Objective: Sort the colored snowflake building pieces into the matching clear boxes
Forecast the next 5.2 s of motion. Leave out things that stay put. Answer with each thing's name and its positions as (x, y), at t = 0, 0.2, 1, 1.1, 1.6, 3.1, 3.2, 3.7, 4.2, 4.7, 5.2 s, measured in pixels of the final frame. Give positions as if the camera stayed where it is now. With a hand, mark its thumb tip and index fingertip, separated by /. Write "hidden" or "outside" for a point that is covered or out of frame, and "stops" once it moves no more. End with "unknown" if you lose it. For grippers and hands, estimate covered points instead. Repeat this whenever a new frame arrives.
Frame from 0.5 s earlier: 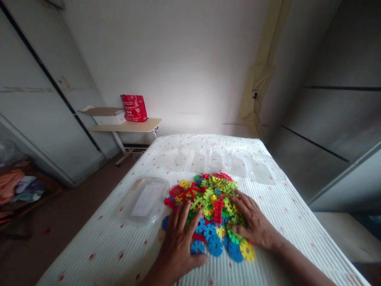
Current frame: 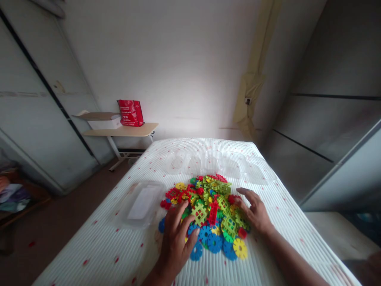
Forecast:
lime green lattice pieces: (224, 204) (224, 204) (226, 195) (233, 186) (250, 190) (256, 195) stops
lime green lattice piece: (229, 226) (229, 226) (229, 226) (229, 226) (229, 226) (229, 226) (229, 226) (229, 226) (229, 226) (232, 224) (237, 212)
left hand: (193, 227)/(195, 217) (189, 224)/(191, 214) (202, 202)/(204, 194) (199, 204)/(202, 197) (192, 198)/(196, 194) (190, 197)/(195, 195) stops
right hand: (238, 199)/(235, 192) (237, 199)/(236, 195) (227, 202)/(224, 189) (233, 193)/(230, 180) (247, 193)/(243, 182) (256, 199)/(252, 187) (256, 199)/(251, 186) (255, 200)/(253, 188) (255, 204)/(250, 188) (241, 218)/(238, 209) (243, 220)/(235, 202)

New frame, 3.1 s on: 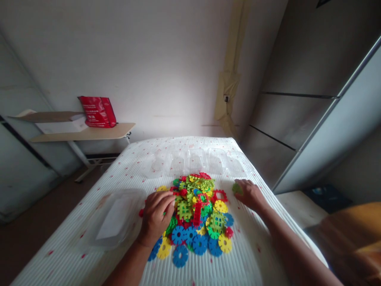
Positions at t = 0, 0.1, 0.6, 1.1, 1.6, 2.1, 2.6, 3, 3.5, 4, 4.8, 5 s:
lime green lattice pieces: (238, 189) (235, 188) (237, 188) (236, 191) (236, 191) (236, 191) (236, 192) (234, 191) (240, 161) (236, 170) stops
lime green lattice piece: (217, 222) (217, 222) (217, 222) (217, 222) (217, 222) (221, 210) (236, 192) (234, 191) (240, 161) hidden hidden hidden
right hand: (238, 192)/(234, 182) (237, 192)/(233, 181) (236, 194)/(234, 183) (237, 197)/(232, 183) (224, 214)/(221, 205) (226, 216)/(218, 199) (237, 196)/(232, 182) (238, 196)/(233, 184) (243, 168)/(236, 157) (236, 160)/(231, 156) (202, 177)/(205, 177) (202, 178)/(205, 178)

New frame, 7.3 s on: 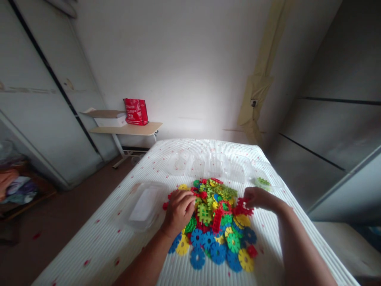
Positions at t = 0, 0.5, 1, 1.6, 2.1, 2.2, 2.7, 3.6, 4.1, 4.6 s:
red toothed building pieces: (243, 207) (212, 189) (204, 190) (177, 162) (178, 168) stops
red square frame pieces: hidden hidden hidden hidden hidden hidden (216, 181) (223, 182) (215, 185) (208, 188)
left hand: (192, 201)/(197, 200) (204, 194)/(204, 185) (200, 190)/(199, 184) (174, 161)/(176, 157) (180, 162)/(180, 160) (179, 159)/(182, 159) (190, 185)/(197, 183) (195, 193)/(194, 187) (193, 194)/(194, 182) (192, 193)/(194, 184)
right hand: (249, 206)/(248, 202) (217, 194)/(221, 188) (209, 195)/(214, 189) (218, 184)/(220, 187) (224, 181)/(225, 185) (227, 180)/(227, 183) (220, 185)/(217, 181) (229, 181)/(225, 181) (221, 184)/(219, 181) (217, 186)/(217, 185)

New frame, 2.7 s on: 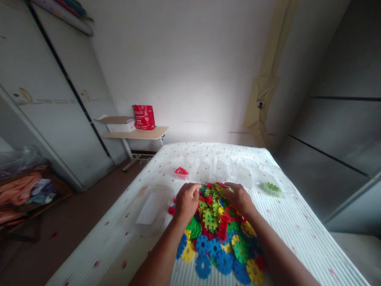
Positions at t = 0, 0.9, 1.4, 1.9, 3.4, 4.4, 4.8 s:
red square frame pieces: (222, 186) (229, 187) (220, 191) (213, 194) (207, 201) (210, 194) (214, 191)
left hand: (195, 190)/(202, 187) (201, 198)/(199, 192) (198, 199)/(199, 186) (197, 197)/(200, 188) (198, 195)/(200, 189) (203, 196)/(205, 186) (184, 179)/(189, 176)
right hand: (226, 190)/(223, 186) (235, 186)/(231, 186) (226, 189)/(224, 186) (223, 191)/(222, 190) (212, 203)/(213, 193) (213, 197)/(218, 190) (218, 196)/(222, 188)

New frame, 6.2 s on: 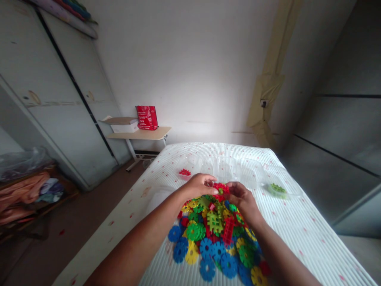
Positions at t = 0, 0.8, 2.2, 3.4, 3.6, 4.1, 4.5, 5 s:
red square frame pieces: (220, 191) (186, 169) stops
left hand: (216, 190)/(217, 181) (188, 166)/(185, 164) (206, 206)/(201, 195) (201, 202)/(199, 192) (206, 205)/(200, 192) (211, 206)/(201, 191) (212, 216)/(208, 191) (212, 216)/(221, 197)
right hand: (225, 195)/(228, 188) (228, 188)/(229, 189) (220, 200)/(218, 190) (226, 197)/(224, 193) (218, 196)/(217, 189) (208, 200)/(209, 189) (215, 206)/(208, 195) (230, 216)/(223, 209)

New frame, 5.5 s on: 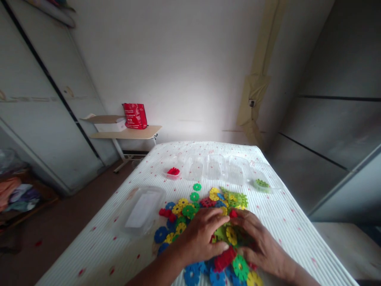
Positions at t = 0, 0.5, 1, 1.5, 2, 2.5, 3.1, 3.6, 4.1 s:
pile of colorful snowflake pieces: (205, 236) (203, 233) (204, 230) stops
lime green lattice pieces: (236, 199) (236, 199) (236, 199) (236, 199) (235, 197) (244, 188) (239, 196) (244, 198) (246, 196)
left hand: (225, 247)/(230, 219) (212, 280)/(217, 235) (195, 238)/(204, 221) (200, 243)/(201, 220) stops
right hand: (239, 253)/(230, 221) (237, 285)/(226, 234) (211, 225)/(202, 208) (223, 212)/(216, 200) (232, 202)/(231, 190) (244, 193)/(243, 181) (242, 200)/(238, 189) (251, 206)/(240, 190) (248, 202)/(242, 188)

